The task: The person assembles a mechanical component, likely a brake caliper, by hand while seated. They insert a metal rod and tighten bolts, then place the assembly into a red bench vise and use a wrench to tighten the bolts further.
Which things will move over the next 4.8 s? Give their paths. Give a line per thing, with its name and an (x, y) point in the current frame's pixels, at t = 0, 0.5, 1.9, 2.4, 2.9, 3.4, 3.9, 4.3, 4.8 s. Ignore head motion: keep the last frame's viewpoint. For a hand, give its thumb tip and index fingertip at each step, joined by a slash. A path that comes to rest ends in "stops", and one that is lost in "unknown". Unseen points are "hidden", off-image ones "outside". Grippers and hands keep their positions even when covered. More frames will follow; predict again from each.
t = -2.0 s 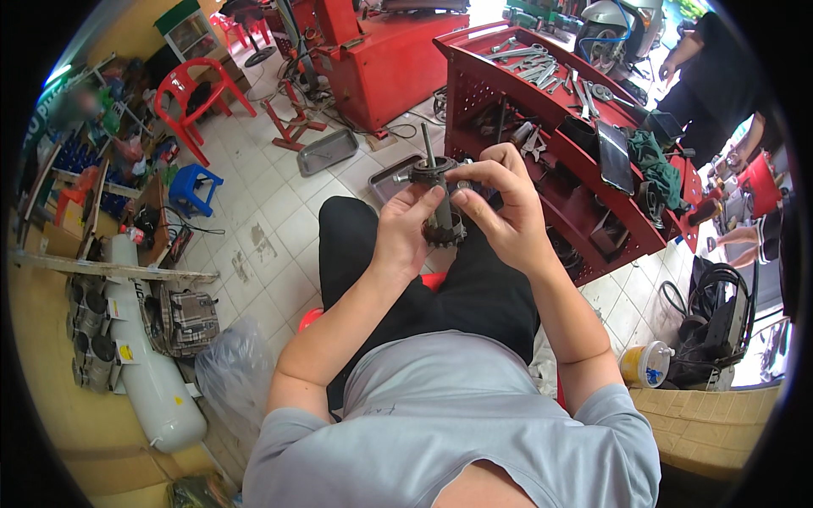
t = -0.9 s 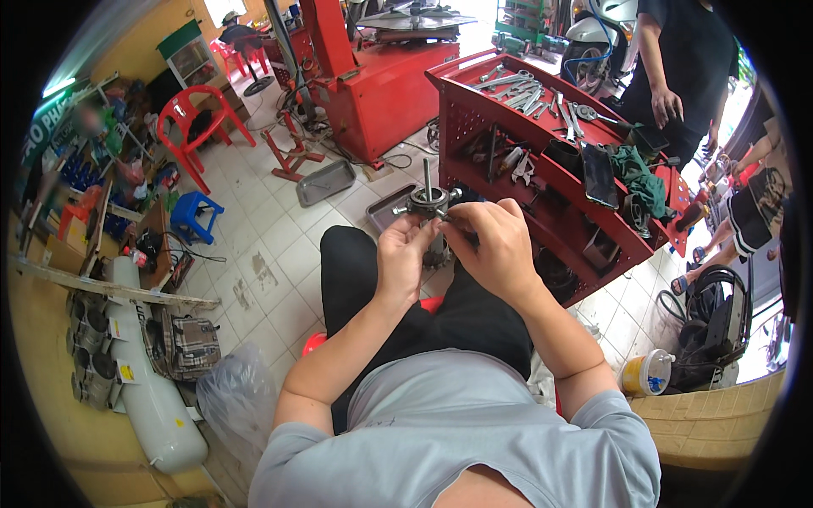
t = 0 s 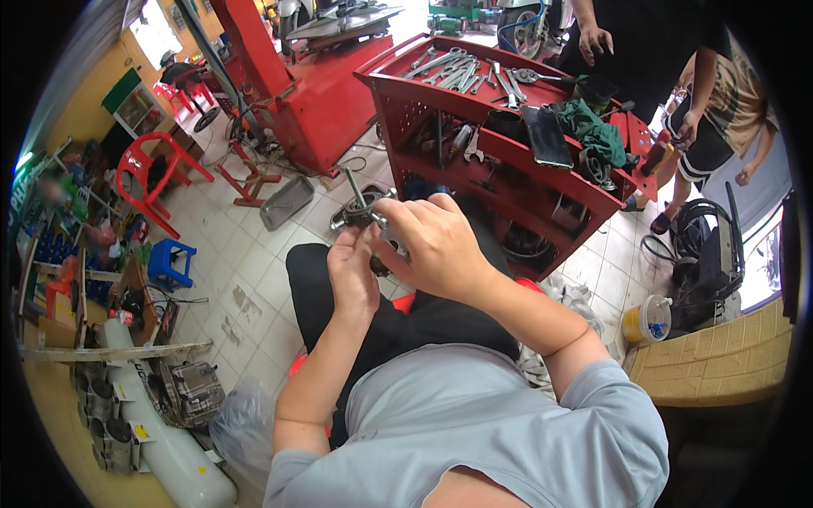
metal ring puller assembly with threaded rod: (362, 217) (364, 211) (361, 209) (347, 209) (341, 220) (353, 262) (342, 264) stops
silver hex bolt: (379, 221) (375, 219) (378, 220) (377, 231) (373, 251) hidden hidden hidden hidden
left hand: (371, 228)/(372, 215) (374, 225)/(374, 213) (370, 228)/(372, 219) (361, 232)/(355, 222) (366, 247)/(354, 238) (366, 266)/(328, 254) (360, 266)/(288, 255) (353, 261)/(283, 251) (354, 262)/(290, 250)
right hand: (385, 240)/(387, 216) (387, 234)/(386, 214) (386, 228)/(407, 233) (383, 244)/(407, 243) (387, 254)/(399, 293) (393, 293)/(409, 278) (394, 294)/(403, 274) stops

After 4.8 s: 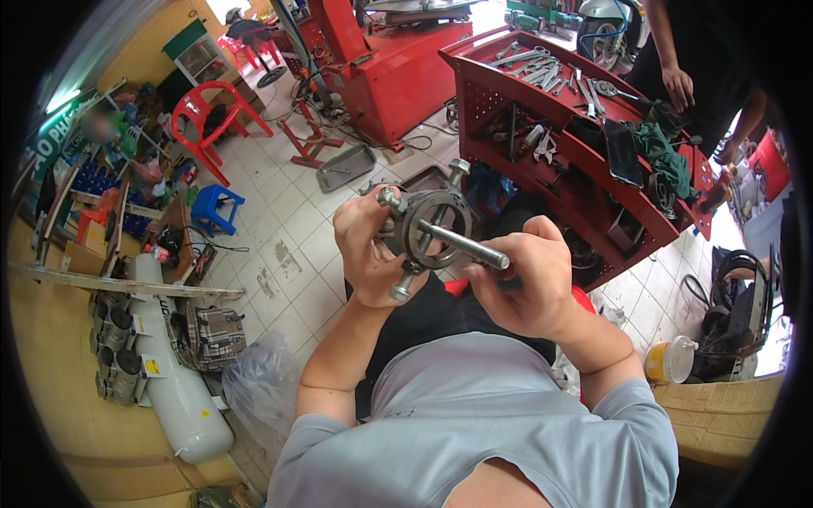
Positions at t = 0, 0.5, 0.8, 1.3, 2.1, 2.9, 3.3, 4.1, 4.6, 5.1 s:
metal ring puller assembly with threaded rod: (431, 229) (423, 218) (428, 220) (431, 217) (432, 218) (430, 218) (431, 217) (434, 216) (434, 203) (438, 201)
silver hex bolt: hidden (470, 254) (473, 254) (472, 249) (473, 252) (472, 250) (473, 249) (473, 246) (472, 236) (474, 233)
left hand: (437, 233)/(382, 206) (430, 229)/(394, 197) (434, 230)/(406, 204) (438, 230)/(429, 220) (440, 229)/(428, 218) (437, 230)/(429, 221) (438, 231)/(428, 220) (440, 235)/(431, 218) (446, 231)/(443, 217) (451, 229)/(427, 196)
right hand: (472, 268)/(485, 254) (469, 270)/(485, 246) (468, 272)/(485, 248) (466, 271)/(486, 245) (472, 267)/(487, 249) (467, 270)/(486, 246) (470, 263)/(486, 246) (468, 265)/(488, 241) (471, 253)/(488, 234) (472, 252)/(488, 232)

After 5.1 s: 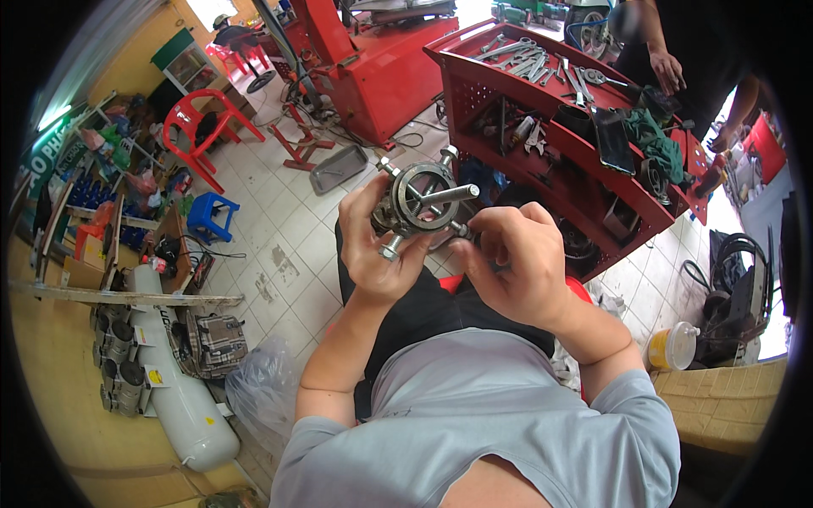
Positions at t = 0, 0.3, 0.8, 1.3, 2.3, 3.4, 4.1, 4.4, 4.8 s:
metal ring puller assembly with threaded rod: (423, 198) (419, 199) (405, 198) (406, 199) (415, 181) (404, 174) (406, 174) (436, 178) (437, 187)
silver hex bolt: (460, 229) (455, 229) (446, 228) (450, 231) (450, 211) (437, 204) (440, 202) (468, 201) hidden
left hand: (437, 226)/(410, 194) (439, 227)/(427, 207) (433, 226)/(422, 215) (432, 228)/(422, 218) (433, 212)/(422, 205) (424, 208)/(413, 200) (424, 206)/(417, 198) (447, 210)/(440, 198) (450, 210)/(443, 200)
right hand: (459, 248)/(474, 227) (457, 253)/(474, 229) (456, 249)/(472, 229) (457, 247)/(475, 233) (451, 229)/(467, 210) (452, 248)/(457, 227) (456, 252)/(474, 193) (458, 214)/(471, 182) (465, 199)/(468, 177)

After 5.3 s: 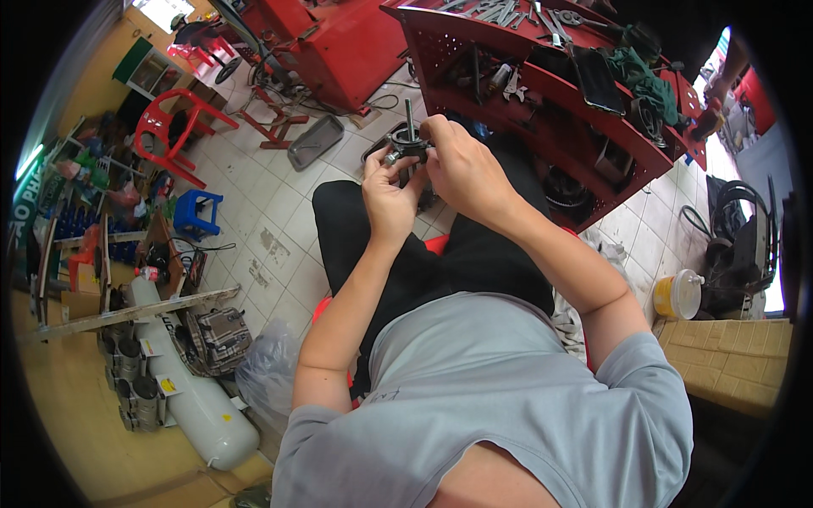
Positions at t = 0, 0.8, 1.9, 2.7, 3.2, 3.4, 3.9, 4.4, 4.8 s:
metal ring puller assembly with threaded rod: (408, 145) (397, 146) (409, 146) (390, 139) (374, 141) (366, 147) (433, 168) (450, 167) (443, 184)
silver hex bolt: hidden hidden hidden hidden hidden hidden (443, 205) (466, 217) (457, 230)
small metal nut: hidden hidden (424, 184) (417, 157) (411, 131) (408, 118) (455, 105) (509, 174) (486, 210)
left hand: (425, 170)/(417, 156) (412, 149)/(407, 146) (413, 159)/(400, 138) (398, 141)/(379, 142) (357, 140)/(376, 131) (353, 145)/(374, 134) (445, 193)/(435, 155) (462, 195)/(430, 130) (452, 208)/(424, 147)
right hand: (437, 155)/(432, 132) (415, 138)/(410, 123) (424, 189)/(426, 184) (425, 197)/(428, 193) (403, 132)/(406, 137) (412, 115)/(410, 115) (465, 113)/(447, 92) (517, 196)/(509, 150) (491, 226)/(485, 191)

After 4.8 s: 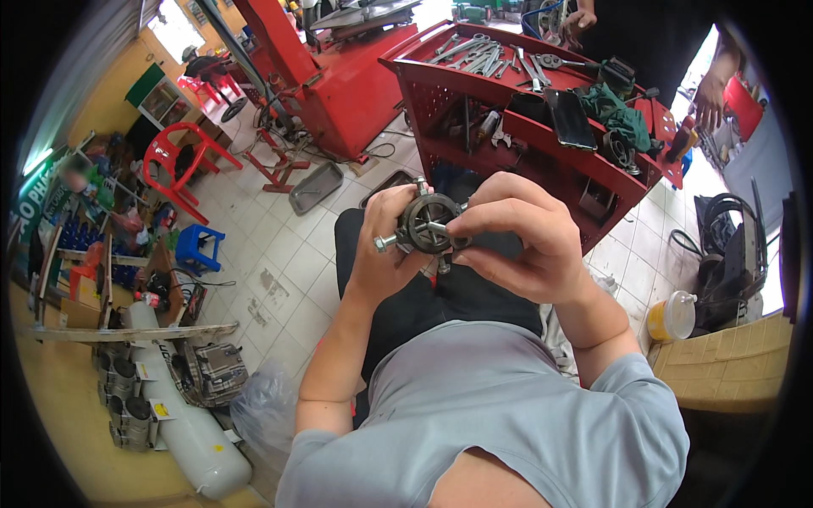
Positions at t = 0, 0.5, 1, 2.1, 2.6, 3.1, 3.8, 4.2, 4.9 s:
metal ring puller assembly with threaded rod: (431, 225) (427, 231) (419, 230) (415, 220) (413, 217) (411, 214) (404, 210) (407, 214) (410, 217)
silver hex bolt: (443, 265) (442, 274) (433, 273) (426, 265) (423, 261) (420, 258) (412, 252) (417, 255) (420, 259)
small metal nut: (460, 240) (457, 245) (441, 245) (424, 230) (418, 221) (423, 206) (402, 203) (419, 206) (421, 212)
right hand: (465, 254)/(456, 224) (460, 269)/(452, 233) (469, 288)/(462, 240) (512, 305)/(494, 172) (520, 305)/(502, 171) (491, 273)/(470, 179) (498, 264)/(465, 199) (488, 307)/(446, 177) (498, 261)/(468, 190)

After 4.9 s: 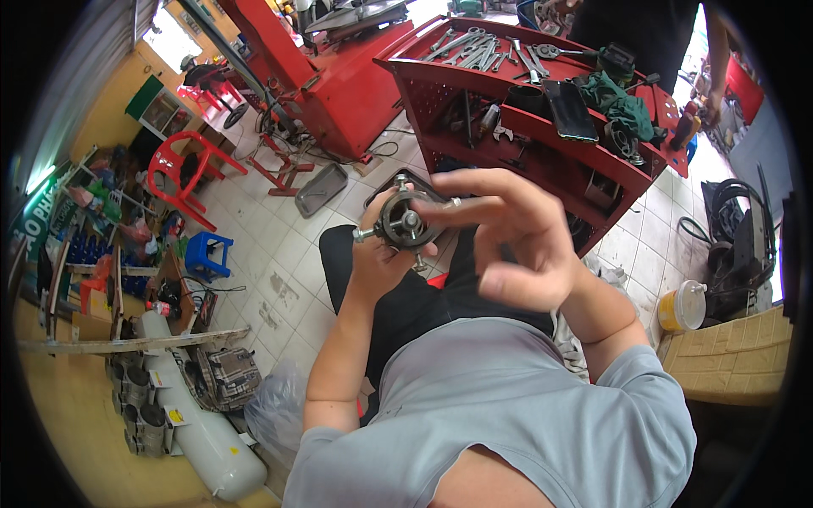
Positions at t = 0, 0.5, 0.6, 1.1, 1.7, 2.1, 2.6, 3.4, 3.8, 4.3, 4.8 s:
metal ring puller assembly with threaded rod: (408, 220) (406, 215) (400, 211) (384, 205) (393, 209) (402, 217) (402, 214) (418, 222) (423, 222) (417, 217) (423, 224)
silver hex bolt: (419, 262) (417, 255) (412, 253) (394, 246) (404, 251) (412, 258) (411, 256) (426, 264) (430, 264) (422, 261) (437, 264)
small metal nut: (410, 220) (407, 208) (400, 205) (375, 193) (390, 200) (402, 213) (402, 207) (427, 221) (433, 221) (421, 212) (439, 226)
left hand: (429, 242)/(406, 192) (428, 241)/(401, 187) (426, 238)/(397, 186) (409, 231)/(390, 186) (426, 243)/(399, 190) (423, 241)/(401, 191) (426, 243)/(401, 189) (436, 251)/(411, 194) (438, 253)/(412, 194) (436, 248)/(412, 194) (439, 249)/(421, 196)
right hand: (491, 267)/(458, 195) (464, 300)/(415, 190) (468, 304)/(416, 190) (474, 285)/(478, 279) (476, 282)/(455, 254) (459, 269)/(427, 218) (464, 242)/(446, 214) (501, 252)/(474, 137) (498, 257)/(467, 158) (478, 244)/(457, 174) (451, 236)/(439, 210)

